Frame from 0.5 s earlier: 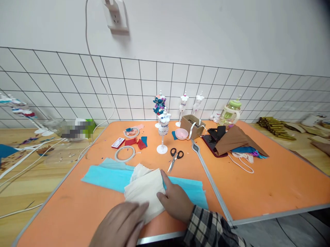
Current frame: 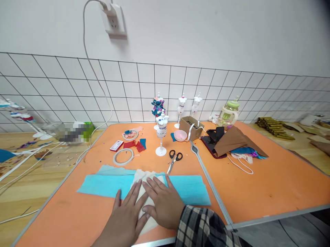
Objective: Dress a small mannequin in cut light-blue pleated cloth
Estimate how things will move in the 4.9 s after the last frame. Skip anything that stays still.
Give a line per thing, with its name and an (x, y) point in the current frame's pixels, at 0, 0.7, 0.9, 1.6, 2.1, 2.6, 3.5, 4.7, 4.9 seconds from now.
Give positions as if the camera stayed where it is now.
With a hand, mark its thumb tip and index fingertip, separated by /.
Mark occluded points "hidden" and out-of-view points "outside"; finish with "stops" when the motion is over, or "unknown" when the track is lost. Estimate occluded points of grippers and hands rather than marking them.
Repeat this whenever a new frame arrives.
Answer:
white cloth sheet: (146, 199) (150, 199) (151, 199) (147, 207) (147, 211) (147, 192) (151, 188) (134, 147) (132, 142)
left hand: (146, 209)/(151, 190) (149, 223)/(155, 196) (149, 225)/(156, 198) (121, 207)/(131, 197) (138, 195)/(138, 178) (140, 184)/(145, 180) (115, 190)/(127, 175) unknown
right hand: (147, 204)/(143, 183) (145, 173)/(146, 169) (145, 171)/(141, 171) (157, 204)/(151, 201) (154, 189)/(152, 186) (155, 181)/(154, 178) (159, 179)/(165, 180) (152, 194)/(145, 185) (154, 191)/(147, 183)

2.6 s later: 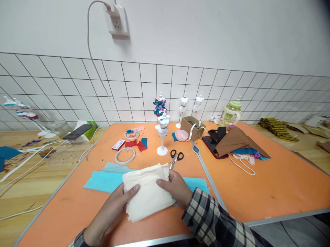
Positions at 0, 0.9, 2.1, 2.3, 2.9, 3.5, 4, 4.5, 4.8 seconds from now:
white cloth sheet: (148, 191) (151, 188) (135, 147) (133, 141) stops
light-blue pleated cloth: (121, 181) (121, 181) (121, 181) (121, 181) (121, 181) (128, 190) (124, 174) (130, 176) (126, 176)
black-handled scissors: (175, 159) (175, 159) (175, 159) (175, 159) (175, 159) (174, 161) (186, 156) (191, 155) (191, 155)
left hand: (141, 183)/(145, 179) (116, 189)/(128, 174) unknown
right hand: (156, 181)/(155, 177) (160, 179)/(166, 180) (153, 193)/(145, 184) (155, 190)/(148, 182) (158, 209)/(158, 194) (179, 159)/(169, 160) (186, 159)/(177, 152) (172, 181)/(170, 169) (176, 169)/(174, 167)

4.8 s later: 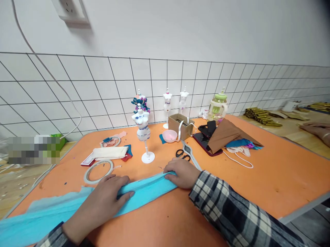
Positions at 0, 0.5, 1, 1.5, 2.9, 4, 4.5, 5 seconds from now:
light-blue pleated cloth: (88, 207) (78, 205) (79, 207) (61, 226) (15, 241) hidden hidden hidden
black-handled scissors: (180, 156) (180, 156) (180, 156) (180, 156) (161, 173) (169, 181) stops
brown pleated cloth: (229, 135) (229, 135) (229, 135) (229, 135) (229, 135) (222, 137) (144, 187) (142, 208)
left hand: (133, 190)/(130, 188) (126, 200)/(119, 199) (138, 202)/(142, 176) (145, 191)/(142, 172) (121, 188)/(120, 187) (145, 224)/(142, 183) unknown
right hand: (166, 178)/(163, 177) (165, 183)/(161, 173) (161, 177)/(157, 168) (149, 202)/(146, 176) (170, 178)/(167, 171) (194, 155)/(187, 157) (208, 167)/(204, 162) (201, 182)/(206, 183)

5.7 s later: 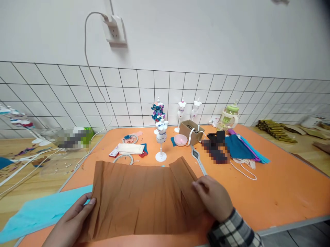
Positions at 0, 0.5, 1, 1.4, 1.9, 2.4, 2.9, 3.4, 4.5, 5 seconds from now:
brown pleated cloth: (147, 200) (151, 199) (149, 202) (154, 194) (156, 196) (165, 197) (166, 196) (170, 187) (266, 160) (266, 160)
left hand: (101, 198)/(100, 193) (101, 201)/(100, 194) (101, 198)/(106, 195) (115, 194)/(119, 189) (129, 192)/(130, 185) (147, 196)/(145, 186) (156, 199)/(159, 192) (168, 188)/(168, 176) (137, 174)/(142, 172) (140, 185)/(143, 173)
right hand: (192, 184)/(195, 186) (210, 182)/(213, 187) (189, 177)/(194, 187) (202, 181)/(206, 187) (187, 181)/(197, 191) (169, 193)/(177, 191) (179, 195)/(178, 195) (183, 189)/(180, 185) unknown

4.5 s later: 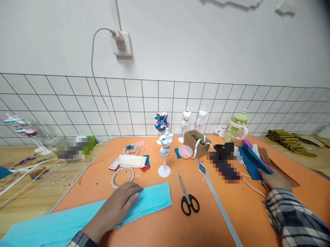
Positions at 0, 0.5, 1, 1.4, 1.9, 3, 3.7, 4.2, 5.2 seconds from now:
light-blue pleated cloth: (93, 216) (93, 216) (93, 216) (93, 216) (98, 214) (103, 221) (106, 221) (107, 223) (107, 227)
black-handled scissors: (187, 197) (187, 197) (187, 197) (187, 196) (184, 188) (182, 243) (157, 243) (157, 238) (161, 239)
left hand: (139, 192)/(144, 189) (142, 206)/(145, 190) (145, 220)/(148, 193) (139, 190)/(140, 176) (143, 213)/(148, 180) (138, 204)/(142, 200) (147, 205)/(143, 205) (146, 210)/(140, 207) (149, 205)/(145, 211)

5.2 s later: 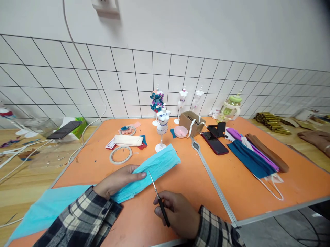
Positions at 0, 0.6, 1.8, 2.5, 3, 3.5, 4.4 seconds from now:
left hand: (148, 175)/(144, 181) (149, 177)/(147, 180) (150, 182)/(151, 185) (152, 184)/(153, 191) (153, 184)/(152, 190) (152, 184)/(154, 190) (151, 189)/(151, 195)

